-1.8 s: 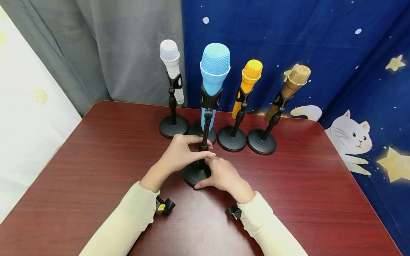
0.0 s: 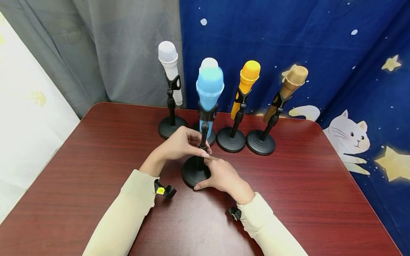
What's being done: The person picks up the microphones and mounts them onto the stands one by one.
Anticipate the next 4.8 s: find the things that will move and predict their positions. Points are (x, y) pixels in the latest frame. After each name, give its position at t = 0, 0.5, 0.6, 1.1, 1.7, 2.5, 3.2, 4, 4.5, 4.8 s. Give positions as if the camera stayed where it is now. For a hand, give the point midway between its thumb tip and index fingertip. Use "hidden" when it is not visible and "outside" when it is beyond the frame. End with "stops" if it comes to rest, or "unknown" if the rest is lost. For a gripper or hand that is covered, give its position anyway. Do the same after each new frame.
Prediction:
blue microphone on black stand: (206, 127) (205, 139) stops
left hand: (204, 152) (205, 151) (205, 150) (204, 147) (204, 145) (203, 149) (204, 151) (206, 144) stops

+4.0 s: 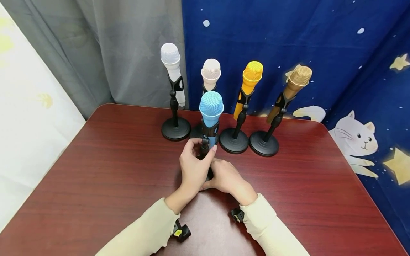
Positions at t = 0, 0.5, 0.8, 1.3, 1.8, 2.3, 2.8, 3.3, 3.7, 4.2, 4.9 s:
blue microphone on black stand: (207, 140) (207, 140) (207, 140) (208, 140) (207, 140) (208, 140) (223, 149) (259, 158) (288, 157) (313, 149) (324, 132)
left hand: (208, 145) (206, 146) (206, 147) (206, 148) (204, 156) (197, 175) (208, 185) (235, 192) (258, 192) (285, 186) (296, 168)
right hand: (197, 177) (196, 174) (195, 175) (196, 176) (195, 175) (195, 174) (207, 185) (237, 191) (261, 192) (282, 186) (297, 170)

